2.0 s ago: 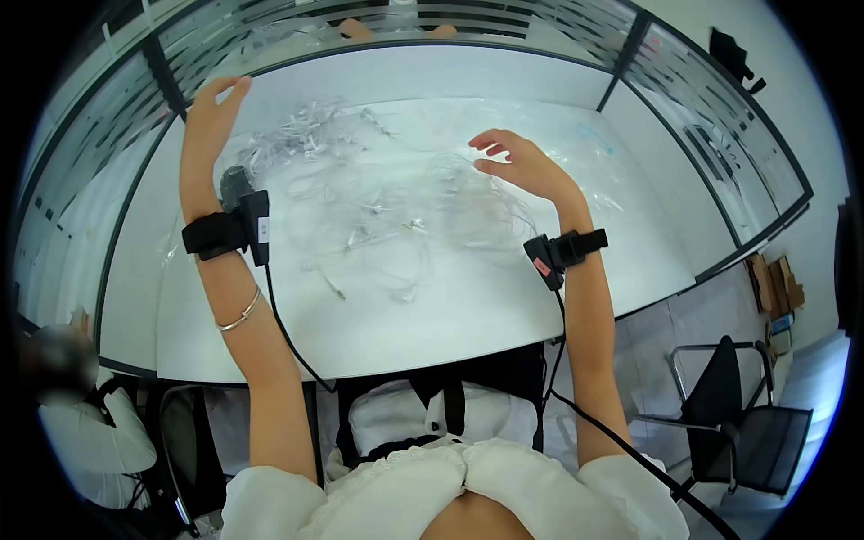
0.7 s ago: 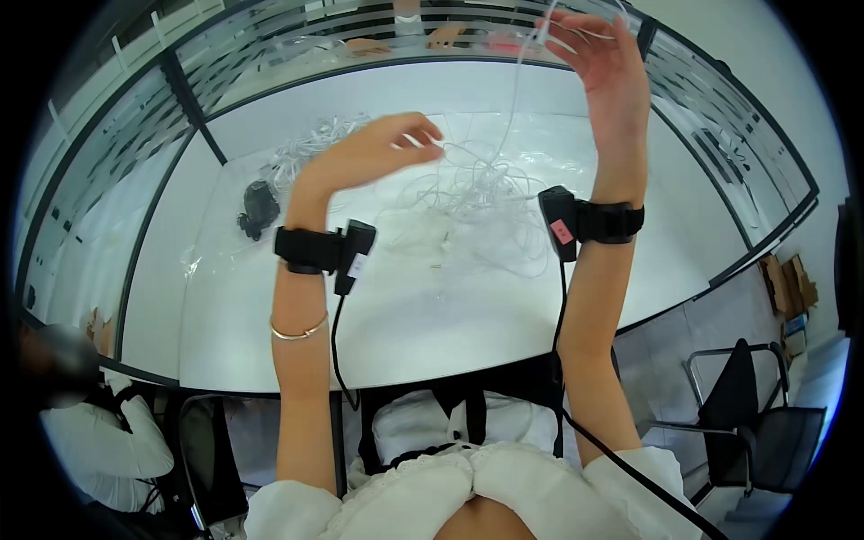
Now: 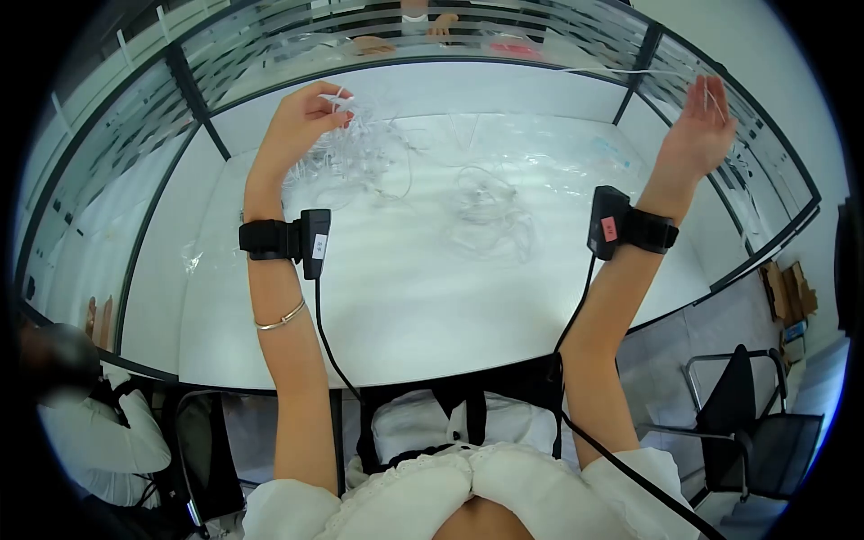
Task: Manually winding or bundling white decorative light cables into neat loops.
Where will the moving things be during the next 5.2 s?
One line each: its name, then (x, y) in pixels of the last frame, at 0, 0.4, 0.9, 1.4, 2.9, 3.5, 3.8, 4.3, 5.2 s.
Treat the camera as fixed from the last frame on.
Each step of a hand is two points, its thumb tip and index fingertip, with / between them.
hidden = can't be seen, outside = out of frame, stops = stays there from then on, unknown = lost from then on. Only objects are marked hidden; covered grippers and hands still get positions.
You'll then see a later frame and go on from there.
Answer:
white earphone cable: (362, 119) (294, 92) (289, 82) (354, 70) (404, 58) (430, 56) (406, 32) (428, 50) (374, 121)
tangled bunch of white cables: (489, 216) (489, 216) (489, 216) (489, 216) (478, 208) (476, 205) (475, 202) (470, 204) (446, 212)
left hand: (343, 116)/(349, 99) (282, 110)/(280, 106) (273, 93)/(271, 90) (337, 78)/(332, 70) (313, 35)/(331, 45) (333, 86)/(322, 87) (276, 53)/(310, 73) (311, 75)/(304, 116) (327, 50)/(343, 67)
right hand: (736, 123)/(715, 84) (743, 164)/(733, 128) (666, 74)/(635, 64) (420, 116)/(419, 136) (475, 102)/(477, 109) (546, 51)/(557, 73) (513, 63)/(513, 78) (540, 55)/(515, 73) (398, 156)/(396, 146)

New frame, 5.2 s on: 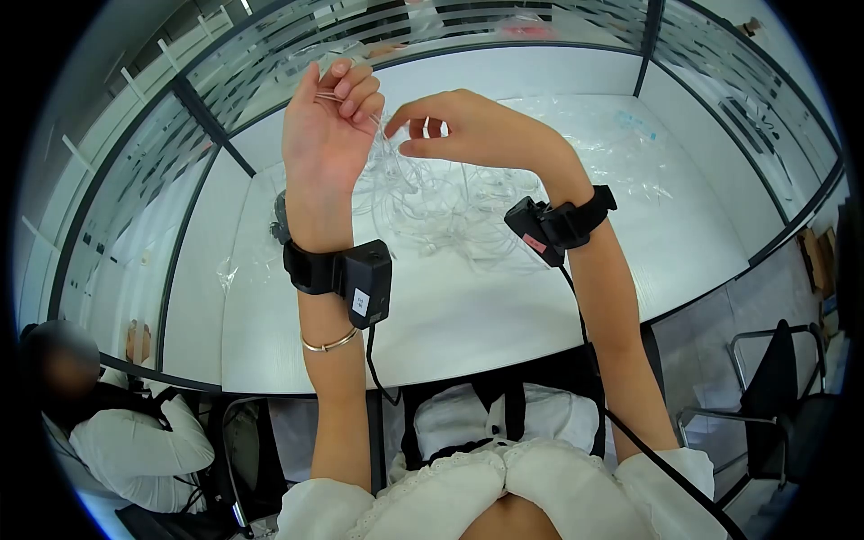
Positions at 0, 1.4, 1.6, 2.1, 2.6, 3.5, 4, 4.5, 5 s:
white earphone cable: (378, 124) (387, 65) (407, 99) (388, 13) (310, 43) (409, 46) (442, 49) (436, 81) (450, 94)
tangled bunch of white cables: (452, 209) (480, 199) (476, 210) (477, 212) (481, 186) (460, 168) (463, 178) (459, 176) (472, 181)
left hand: (319, 62)/(336, 76) (288, 89)/(295, 116) (315, 72)/(333, 88) (257, 44)/(293, 25) (84, 178)/(95, 140) (421, 79)/(417, 79) (408, 58)/(419, 77) (399, 63)/(404, 89) (406, 66)/(408, 85)
right hand: (407, 156)/(406, 146) (498, 72)/(484, 83) (457, 144)/(443, 152) (458, 78)/(442, 29) (482, 85)/(457, 45) outside (499, 20)/(476, 21) (452, 77)/(432, 104) (493, 58)/(462, 70)

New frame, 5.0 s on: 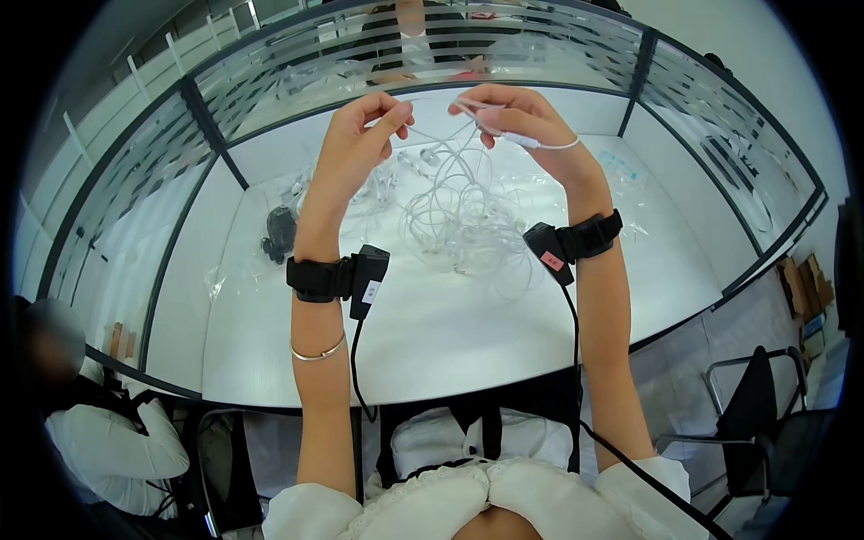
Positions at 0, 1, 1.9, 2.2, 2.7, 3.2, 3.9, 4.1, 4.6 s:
white earphone cable: (445, 135) (364, 130) (327, 103) (335, 101) (325, 111) (363, 95) (422, 77) (425, 88) (307, 79)
tangled bunch of white cables: (459, 216) (462, 232) (464, 230) (478, 211) (488, 226) (474, 230) stops
left hand: (409, 105)/(408, 122) (316, 83)/(330, 94) (197, 95)/(221, 88) (168, 116)/(191, 107) (171, 130)/(190, 125) (189, 120)/(206, 120) (210, 122)/(221, 134) (176, 152)/(188, 156) (244, 108)/(264, 90)
right hand: (488, 107)/(458, 113) (485, 182)/(466, 163) (438, 142)/(439, 134) (486, 128)/(489, 125) (513, 145)/(509, 151) (504, 105)/(502, 108) (634, 89)/(621, 79) (668, 123)/(663, 119) (612, 67)/(592, 50)

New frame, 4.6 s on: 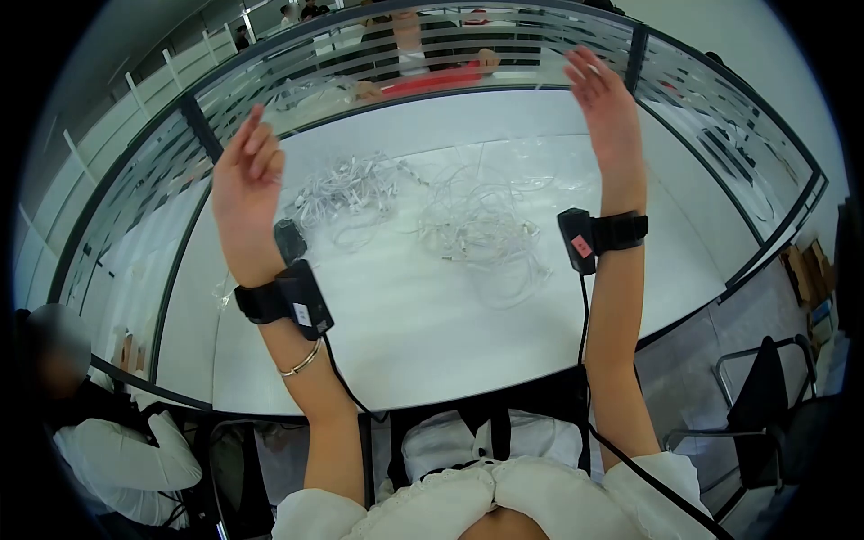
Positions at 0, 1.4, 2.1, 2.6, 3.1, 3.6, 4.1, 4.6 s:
white earphone cable: (304, 94) (340, 209) (357, 163) (419, 147) (430, 150) (426, 149) (421, 149) (460, 110)
left hand: (244, 125)/(263, 107) (273, 130)/(268, 142) (291, 145)/(308, 151) (437, 138)/(444, 159) (416, 134)/(399, 169) (406, 141)/(392, 173) (418, 137)/(411, 170) (374, 146)/(348, 182)
right hand: (601, 65)/(580, 50) (372, 233)/(346, 231) (412, 151)/(400, 157) (440, 134)/(430, 138) (449, 134)/(432, 127) (465, 141)/(449, 134) (422, 130)/(430, 165) (582, 60)/(596, 95)

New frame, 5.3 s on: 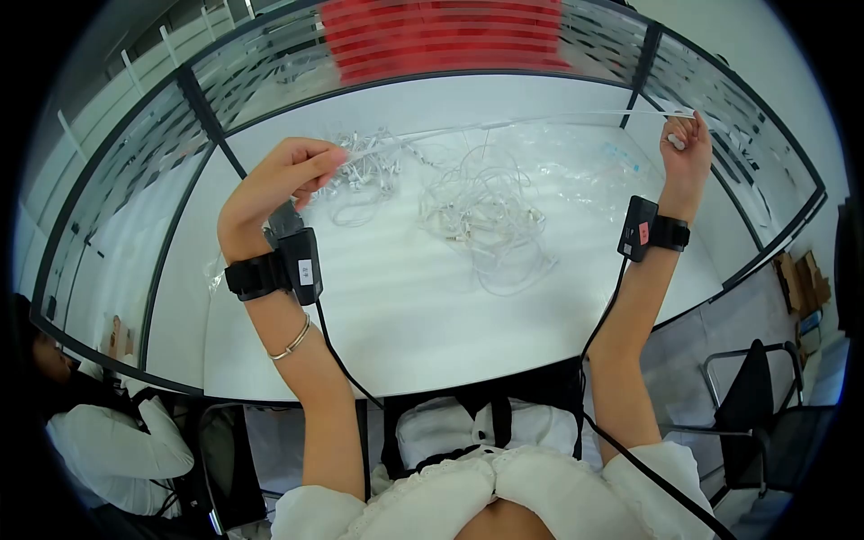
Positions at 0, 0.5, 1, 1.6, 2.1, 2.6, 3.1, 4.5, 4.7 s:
white earphone cable: (506, 121) (440, 55) (445, 136) (444, 136) (434, 137) (436, 112) (530, 128) (507, 188) (500, 220)
left hand: (344, 151)/(319, 183) (255, 97)/(252, 112) (433, 114)/(456, 115) (429, 109)/(457, 102) (422, 116)/(444, 122) (448, 116)/(435, 133) (493, 150)/(463, 169) (431, 238)/(401, 248) (427, 246)/(393, 257)
right hand: (696, 114)/(695, 135) (610, 72)/(604, 71) (453, 104)/(446, 124) (442, 112)/(443, 112) (435, 122)/(427, 131) (450, 106)/(453, 122) (604, 67)/(601, 70) (606, 102)/(619, 139) (593, 145)/(615, 190)

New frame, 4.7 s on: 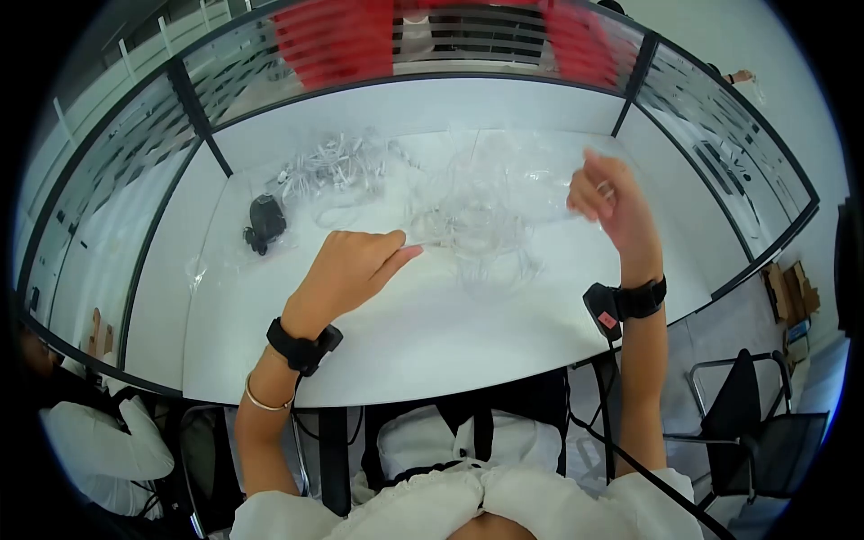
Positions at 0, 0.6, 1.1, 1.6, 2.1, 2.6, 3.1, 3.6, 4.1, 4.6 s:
white earphone cable: (493, 225) (436, 201) (468, 204) (408, 212) (450, 170) (437, 188) (426, 213) (473, 163) (446, 201) (494, 195)
left hand: (415, 251)/(379, 261) (352, 185)/(330, 229) (441, 192)/(412, 208) (332, 192)/(313, 230) (387, 199)/(372, 238) (442, 209)/(435, 236) (430, 197)/(424, 236) (428, 192)/(402, 227) (395, 186)/(364, 210) (460, 172)/(419, 186)
right hand: (592, 151)/(612, 198) (528, 190)/(514, 202) (463, 222)/(427, 205) (479, 210)/(510, 238) (527, 143)/(542, 178) (451, 205)/(455, 221) (446, 252)/(441, 227) (529, 152)/(531, 188) (496, 214)/(515, 240) (518, 166)/(472, 173)

